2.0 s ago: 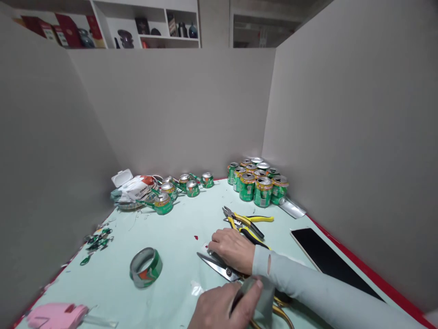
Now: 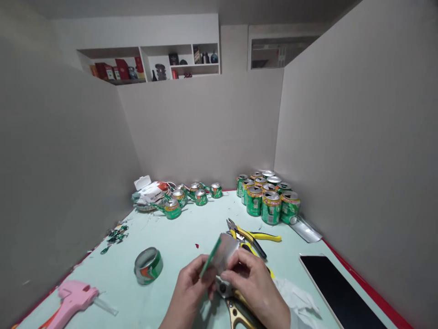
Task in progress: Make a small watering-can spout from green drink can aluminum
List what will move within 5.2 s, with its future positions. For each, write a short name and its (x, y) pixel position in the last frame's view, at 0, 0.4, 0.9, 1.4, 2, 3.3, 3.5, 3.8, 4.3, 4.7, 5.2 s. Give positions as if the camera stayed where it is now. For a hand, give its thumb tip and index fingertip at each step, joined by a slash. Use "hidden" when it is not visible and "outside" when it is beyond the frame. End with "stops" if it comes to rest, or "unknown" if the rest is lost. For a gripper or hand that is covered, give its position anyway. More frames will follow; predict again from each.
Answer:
green and silver aluminum can sheet: (220, 255) (219, 266) (219, 261) (217, 261) (220, 262) (212, 258) (214, 258) (217, 261) (220, 263) (212, 258) (212, 261)
left hand: (220, 266)/(219, 271) (224, 274)/(224, 290) (214, 269)/(218, 269) (210, 269)/(222, 257) (226, 286)/(236, 275) (220, 270)/(220, 274) (218, 271)/(222, 273) (224, 281)/(226, 279) (221, 275)/(220, 295) (217, 269)/(211, 284) (217, 267)/(219, 279)
right hand: (224, 273)/(229, 277) (222, 271)/(227, 280) (222, 271)/(227, 281) (226, 265)/(229, 258) (225, 266)/(231, 265) (224, 281)/(214, 280) (225, 277)/(220, 285) (224, 273)/(222, 283) (228, 272)/(224, 286) (222, 284)/(212, 283) (224, 276)/(216, 279)

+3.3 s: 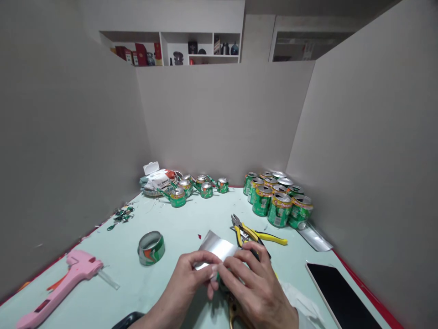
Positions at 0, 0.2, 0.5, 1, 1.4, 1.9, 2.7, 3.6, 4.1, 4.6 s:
green and silver aluminum can sheet: (216, 250) (218, 250) (221, 254) (223, 257) (216, 250) (216, 253) (217, 254) (213, 259) (220, 266) (221, 259)
left hand: (223, 264)/(222, 267) (221, 264)/(224, 267) (226, 275)/(228, 273) (224, 269)/(220, 287) (221, 262)/(212, 276) (221, 260)/(221, 272) (221, 258)/(213, 273) (225, 269)/(218, 275) (225, 275)/(221, 285) (221, 263)/(220, 269)
right hand: (228, 276)/(217, 272) (230, 271)/(222, 278) (227, 267)/(225, 277) (232, 267)/(225, 280) (227, 278)/(215, 275) (228, 270)/(219, 272) (231, 271)/(219, 267) (231, 273)/(220, 264) (228, 271)/(228, 281) (230, 267)/(223, 269)

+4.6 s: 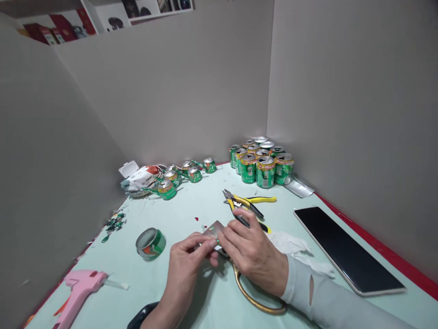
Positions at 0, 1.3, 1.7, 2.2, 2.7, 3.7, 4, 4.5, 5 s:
green and silver aluminum can sheet: (216, 235) (213, 253) (216, 247) (223, 244) (214, 233) (232, 240) (234, 242) (233, 253) (231, 272)
left hand: (217, 238)/(217, 242) (224, 243)/(214, 257) (224, 249)/(221, 262) (218, 245)/(219, 260) (208, 231)/(212, 250) (223, 247)/(230, 244) (224, 253)/(225, 263) (230, 276)/(244, 288) (232, 293)/(210, 318)
right hand: (223, 240)/(219, 242) (221, 252)/(223, 259) (225, 244)/(228, 255) (226, 241)/(222, 237) (227, 233)/(228, 213) (228, 242)/(226, 241) (223, 247)/(226, 245) (223, 279)/(229, 254) (223, 298)/(221, 281)

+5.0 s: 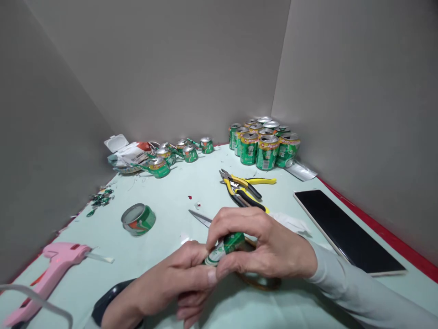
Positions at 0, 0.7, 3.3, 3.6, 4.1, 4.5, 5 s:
green and silver aluminum can sheet: (224, 249) (223, 231) (162, 223) (177, 232) (183, 238) (182, 229) (180, 232)
gold-handled scissors: (243, 265) (243, 265) (218, 235) (223, 225) (223, 228) (229, 212) (226, 224)
left hand: (222, 271)/(196, 296) (211, 253)/(225, 248) (163, 212)/(172, 216) (178, 220)/(187, 220) (186, 223)/(195, 223) (186, 216)/(192, 219) (180, 216)/(193, 219)
right hand: (211, 278)/(211, 258) (214, 240)/(215, 235) (219, 238)/(216, 215) (222, 227)/(221, 206) (238, 224)/(219, 212) (231, 212)/(227, 217) (237, 229)/(232, 226)

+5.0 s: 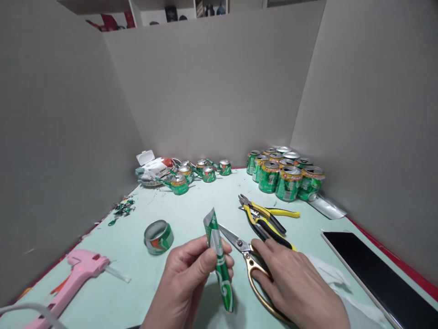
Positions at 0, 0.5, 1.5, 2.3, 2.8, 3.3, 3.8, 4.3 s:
green and silver aluminum can sheet: (219, 260) (229, 252) (225, 247) (224, 246) (258, 267) (246, 249) (238, 247) (238, 248)
gold-handled scissors: (250, 257) (262, 251) stops
left hand: (221, 242)/(230, 248) (236, 252)/(245, 251) (236, 252)/(240, 248) (238, 252)/(242, 264) (255, 271)/(260, 294) (237, 253)/(238, 245) (230, 240)/(230, 231) (228, 242)/(226, 236)
right hand: (262, 265)/(256, 260) (235, 285)/(223, 264) (250, 267)/(236, 266) (246, 270)/(235, 271) (252, 276)/(249, 262) (259, 253)/(259, 251) (261, 261)/(249, 257) (253, 256)/(257, 261)

